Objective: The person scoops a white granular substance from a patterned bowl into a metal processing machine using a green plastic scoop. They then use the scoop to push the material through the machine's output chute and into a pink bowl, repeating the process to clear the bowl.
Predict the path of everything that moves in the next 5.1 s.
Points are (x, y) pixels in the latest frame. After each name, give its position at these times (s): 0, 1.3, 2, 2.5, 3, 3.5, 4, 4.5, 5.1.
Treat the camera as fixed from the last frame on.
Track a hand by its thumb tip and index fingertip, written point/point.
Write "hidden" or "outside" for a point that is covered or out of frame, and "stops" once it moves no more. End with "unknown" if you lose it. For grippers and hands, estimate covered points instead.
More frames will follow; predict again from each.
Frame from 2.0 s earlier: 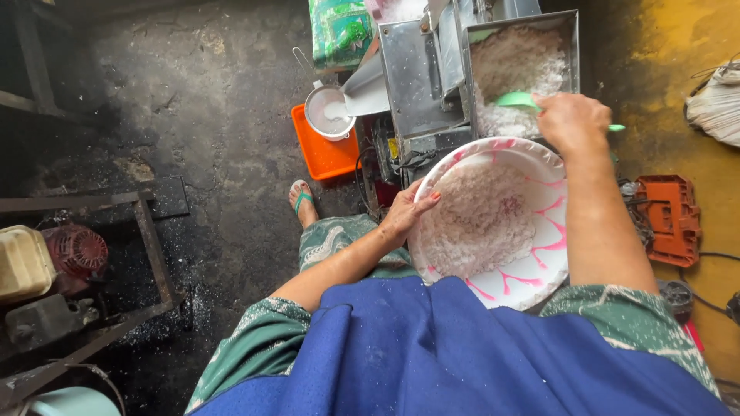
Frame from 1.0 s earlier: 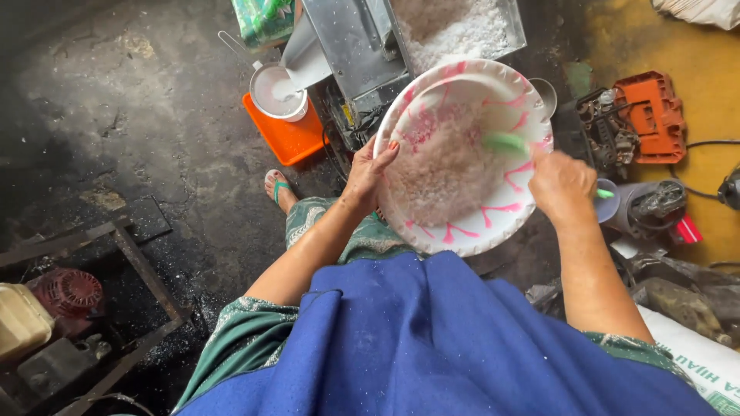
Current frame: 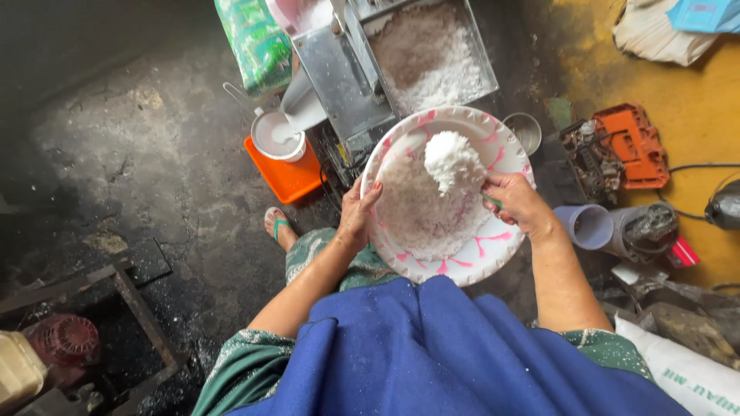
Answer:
white bowl with pink flower pattern: (447, 195) (454, 193) (448, 205) (439, 200) (447, 204) (445, 202) (448, 203) (461, 208) (552, 36)
green plastic scoop: (472, 183) (448, 200) (445, 59) (420, 78) (425, 83) (431, 63) (436, 62) (498, 153) (567, 89)
left hand: (384, 181)/(376, 165) (392, 180)/(387, 166) (386, 191)/(386, 180) (383, 185)/(380, 175) (393, 185)/(390, 175) (400, 186)/(396, 187) (399, 186)/(397, 187) (411, 203)/(404, 194) (457, 36)/(451, 28)
right hand: (479, 185)/(475, 187) (463, 218)/(457, 203) (476, 81)/(458, 53) (417, 72)/(430, 86) (440, 88)/(443, 98) (449, 60)/(445, 75) (448, 58)/(461, 74) (516, 186)/(510, 163) (548, 133)/(556, 107)

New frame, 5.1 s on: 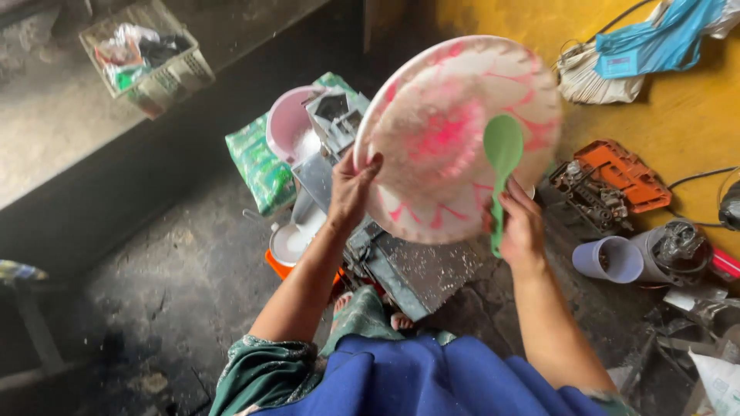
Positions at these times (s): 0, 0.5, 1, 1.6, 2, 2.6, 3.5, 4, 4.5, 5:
white bowl with pink flower pattern: (457, 139) (396, 79) (380, 80) (392, 66) (391, 74) (367, 92) (325, 60) (151, 186) (115, 256) (70, 201)
green plastic scoop: (502, 159) (367, 105) (354, 97) (422, 119) (383, 119) (406, 134) (436, 154) (392, 175) (296, 217) (310, 152)
left hand: (390, 155)/(387, 149) (338, 92)/(341, 85) (327, 91)/(338, 70) (347, 88)/(349, 60) (354, 95)/(363, 78) (340, 116)/(365, 105) (293, 131)/(315, 104) (138, 242)/(123, 257) (124, 305)/(115, 329) (63, 241)/(43, 245)
right hand: (500, 195)/(500, 173) (393, 146)/(384, 119) (382, 128)/(372, 103) (435, 152)/(436, 130) (394, 134)/(393, 112) (422, 164)/(426, 160) (434, 174)/(436, 164) (392, 196)/(385, 189) (303, 242)/(302, 231) (295, 159)/(299, 156)

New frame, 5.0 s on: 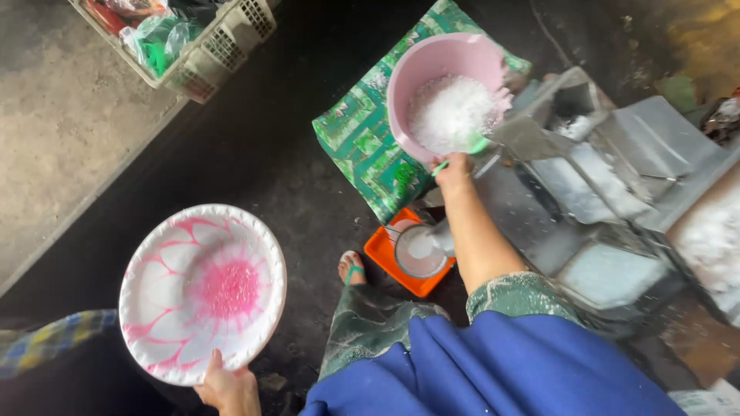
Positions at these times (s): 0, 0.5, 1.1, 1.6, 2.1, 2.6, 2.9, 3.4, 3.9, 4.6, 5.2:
white bowl with pink flower pattern: (203, 294) (205, 268) (247, 256) outside outside outside hidden hidden hidden hidden hidden
green plastic scoop: (468, 148) (473, 110) (427, 146) (461, 383) outside outside outside outside (715, 219) outside outside
left hand: (218, 350)/(191, 357) (206, 314)/(202, 320) (249, 309)/(224, 313) outside outside outside outside outside (673, 253)/(672, 249) (720, 223)/outside (731, 209)/outside
right hand: (445, 158)/(450, 153) (453, 134)/(461, 123) (423, 181)/(418, 170) outside/(482, 408) outside outside outside outside stops

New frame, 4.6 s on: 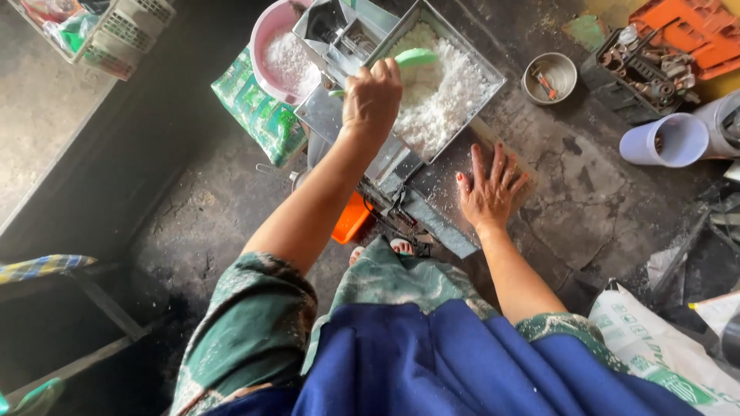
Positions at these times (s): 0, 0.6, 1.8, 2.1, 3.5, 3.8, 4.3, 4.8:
green plastic scoop: (408, 59) (419, 43) (424, 106) (418, 101) (341, 68) (408, 84) (412, 84) (418, 72)
left hand: (383, 85)/(382, 64) (390, 73)/(391, 53) (400, 118)/(392, 118) (399, 119)/(396, 111) (366, 72)/(378, 72) (398, 105)/(382, 111) (390, 106)/(394, 110) (400, 98)/(398, 84)
right hand: (461, 174)/(476, 145) (462, 174)/(478, 145) (462, 172)/(477, 143) (462, 175)/(476, 146) (486, 82)/(512, 69) stops

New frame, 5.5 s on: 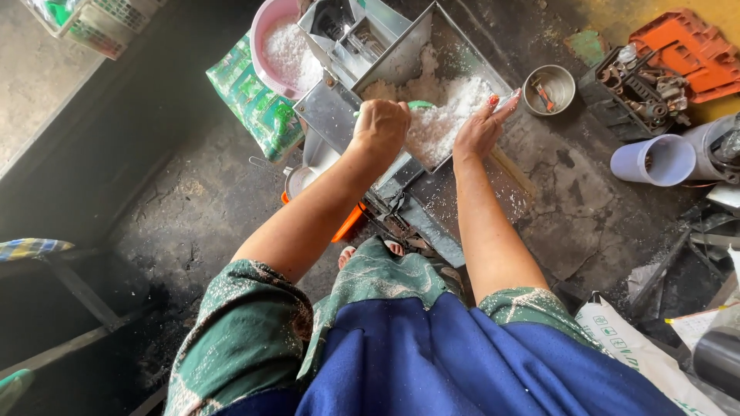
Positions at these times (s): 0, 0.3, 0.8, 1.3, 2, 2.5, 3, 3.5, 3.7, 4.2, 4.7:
green plastic scoop: (416, 106) (413, 104) (437, 96) (379, 86) (424, 83) (407, 63) (414, 100) (404, 100) (403, 95) (397, 93) (454, 90)
left hand: (392, 128)/(393, 127) (388, 131)/(391, 121) (405, 98)/(405, 103) (352, 113)/(359, 122) (399, 103)/(396, 96) (386, 83)/(383, 63) (389, 120)/(387, 105) (381, 121)/(386, 96) (387, 122)/(387, 93) (402, 160)/(395, 133) (388, 171)/(358, 126)
right hand: (495, 96)/(517, 92) (493, 97)/(514, 93) (497, 96)/(524, 88) (494, 99)/(521, 90) (498, 98)/(522, 89) (496, 98)/(521, 91) (495, 96)/(522, 92) (495, 94)/(522, 90) (495, 97)/(520, 94) (409, 152)/(412, 143) (452, 138)/(453, 118)

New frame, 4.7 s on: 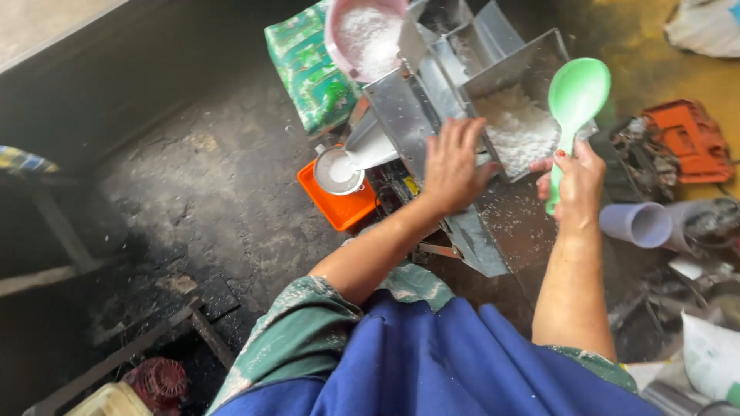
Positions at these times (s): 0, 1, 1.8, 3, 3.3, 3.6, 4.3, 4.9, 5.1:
green plastic scoop: (573, 111) (546, 102) (588, 132) (507, 128) (536, 85) (538, 120) (527, 128) (547, 132) (566, 121)
left hand: (494, 169)/(485, 120) (516, 180)/(493, 90) (519, 182)/(492, 91) stops
right hand: (558, 153)/(560, 136) (564, 127)/(549, 112) (611, 124)/(614, 140) (527, 139)/(526, 137) (565, 108)/(554, 109) (562, 129)/(559, 142) (538, 142)/(535, 141) (564, 139)/(553, 143) (599, 143)/(577, 136)

